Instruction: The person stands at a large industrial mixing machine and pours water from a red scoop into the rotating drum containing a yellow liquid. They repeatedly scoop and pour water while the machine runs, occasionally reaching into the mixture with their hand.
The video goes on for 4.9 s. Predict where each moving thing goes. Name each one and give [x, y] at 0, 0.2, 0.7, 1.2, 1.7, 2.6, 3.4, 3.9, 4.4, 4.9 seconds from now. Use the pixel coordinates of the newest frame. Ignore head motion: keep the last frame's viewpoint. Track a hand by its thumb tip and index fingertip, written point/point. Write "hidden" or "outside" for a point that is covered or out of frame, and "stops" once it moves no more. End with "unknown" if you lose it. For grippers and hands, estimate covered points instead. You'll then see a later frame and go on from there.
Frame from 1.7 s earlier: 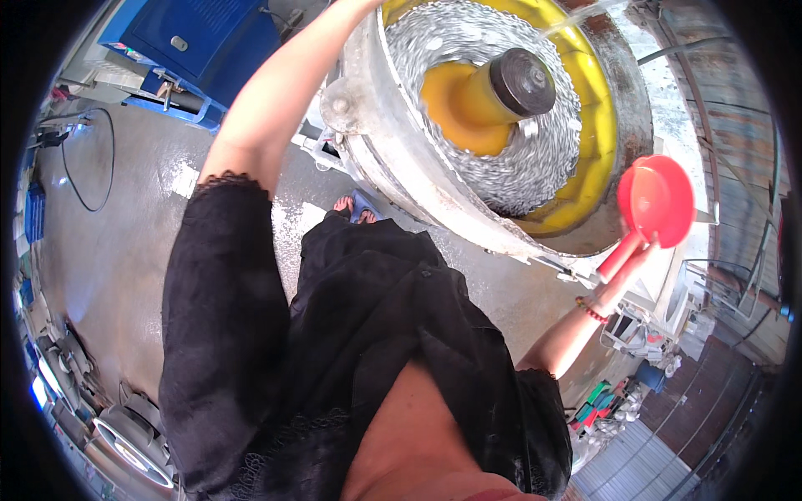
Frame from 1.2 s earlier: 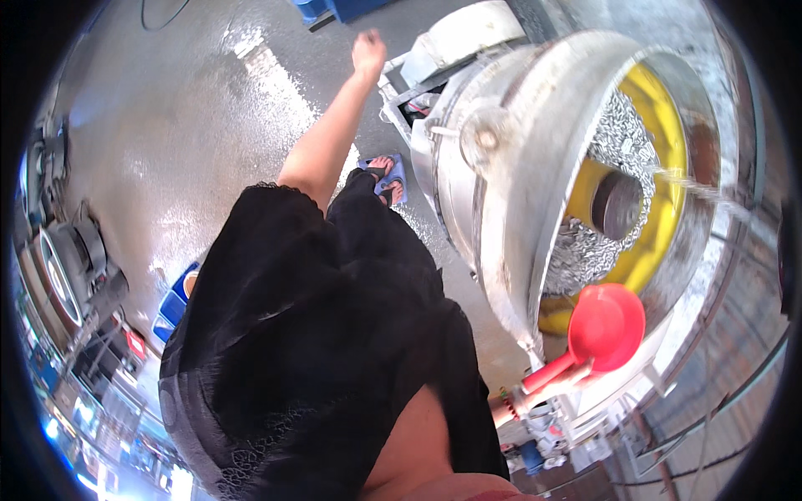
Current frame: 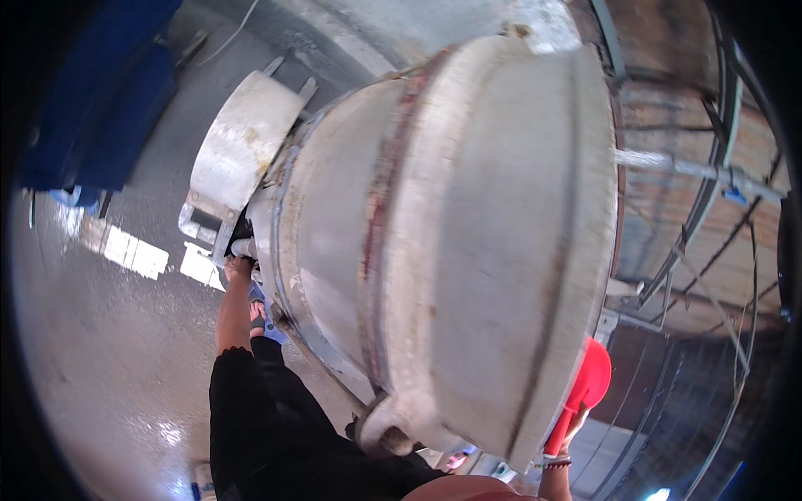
red plastic scoop: [589, 378] [573, 376] [573, 379] [589, 374] [592, 359] stops
small silver metal buckles: hidden hidden hidden hidden hidden [508, 335] [586, 344] [595, 348] [578, 338] [591, 353]
left hand: [249, 269]/[245, 264] [230, 274]/[228, 271] [226, 263]/[223, 264] [125, 180]/[122, 181] [473, 360]/[474, 331] [511, 338]/[512, 326] [591, 344]/[587, 335] [597, 354]/[593, 345] [572, 348]/[585, 334] [592, 364]/[600, 339]
right hand: [588, 396]/[590, 384] [580, 404]/[583, 393] [578, 407]/[585, 395] [587, 402]/[596, 396] [589, 377]/[599, 372] stops

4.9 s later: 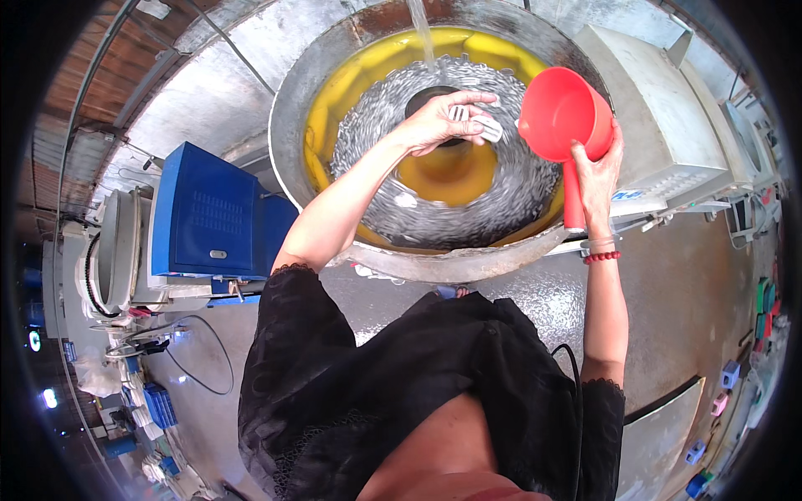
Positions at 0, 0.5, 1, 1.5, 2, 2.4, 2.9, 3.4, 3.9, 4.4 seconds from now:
small silver metal buckles: [476, 121] [472, 111] [470, 102] [471, 101] [469, 95] [464, 106] [457, 109] [456, 103] [454, 102] [457, 111]
left hand: [484, 127]/[494, 102] [480, 109]/[482, 106] [465, 105]/[477, 92] [473, 105]/[478, 91] [474, 100]/[479, 83] [472, 100]/[483, 89] [465, 96]/[472, 79] [460, 82]/[472, 79] [455, 80]/[471, 92] [462, 99]/[480, 89]

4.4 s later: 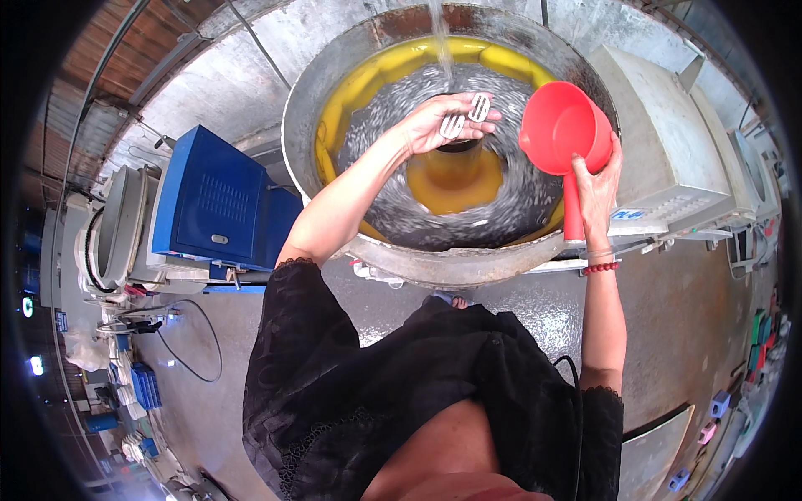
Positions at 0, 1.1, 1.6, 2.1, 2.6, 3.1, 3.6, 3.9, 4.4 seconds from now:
red plastic scoop: [565, 132] [570, 129] [578, 132] [570, 135] [584, 132] [602, 128] [582, 137] [572, 139] [602, 130]
left hand: [472, 105]/[490, 98] [471, 90]/[474, 131] [466, 157]/[462, 151] [451, 194]/[455, 182] [469, 227]/[463, 214] [466, 227]/[460, 217] [470, 232]/[471, 219] [472, 225]/[475, 212] [437, 171]/[438, 168]
right hand: [576, 156]/[616, 135] [581, 153]/[622, 138] [586, 153]/[629, 142] [577, 152]/[621, 137] [597, 155]/[636, 151] [614, 157]/[643, 161] [594, 154]/[629, 146] [588, 152]/[622, 139] [612, 155]/[644, 160]

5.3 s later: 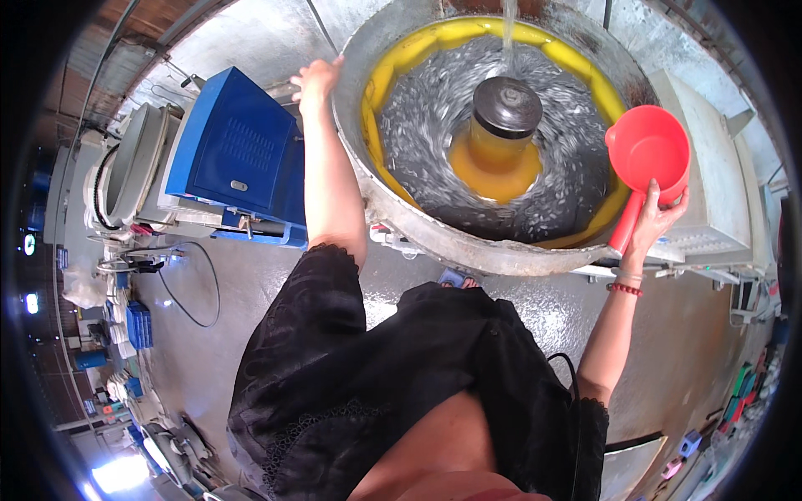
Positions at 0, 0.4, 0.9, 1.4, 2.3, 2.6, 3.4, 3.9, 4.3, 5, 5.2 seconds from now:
red plastic scoop: [648, 154] [645, 156] [647, 156] [650, 155] [643, 154] [655, 155] [648, 161] [657, 157] [650, 154] [663, 156] [665, 158]
left hand: [343, 59]/[315, 67] [352, 86]/[330, 73] [341, 89]/[330, 72] [344, 91]/[341, 86] [339, 94]/[333, 85] [341, 97]/[332, 85] [331, 91]/[330, 80] [341, 85]/[335, 73] [340, 91]/[332, 88] [340, 97]/[332, 94] [346, 96]/[336, 93]
right hand: [655, 178]/[684, 186] [650, 176]/[683, 183] [653, 179]/[682, 186] [655, 181]/[682, 186] [650, 182]/[680, 186] [656, 186]/[683, 192] [637, 178]/[681, 185] [658, 188]/[689, 198] [656, 181]/[685, 184] [663, 192]/[688, 196] [663, 193]/[687, 197]

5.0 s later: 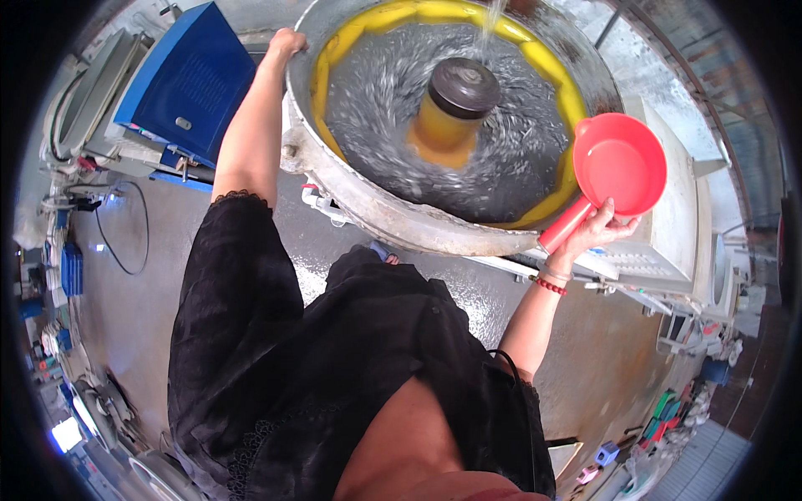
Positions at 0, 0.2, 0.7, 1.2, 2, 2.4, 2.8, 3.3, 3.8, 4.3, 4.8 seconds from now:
red plastic scoop: [619, 167] [621, 169] [614, 162] [610, 161] [606, 159] [600, 158] [596, 154] [596, 157] [598, 158] stops
right hand: [612, 199]/[637, 211] [611, 200]/[637, 212] [610, 193]/[639, 203] [607, 190]/[639, 201] [605, 188]/[637, 197] [599, 186]/[633, 195] [593, 180]/[630, 192] [597, 183]/[631, 195] [598, 188]/[631, 198] stops

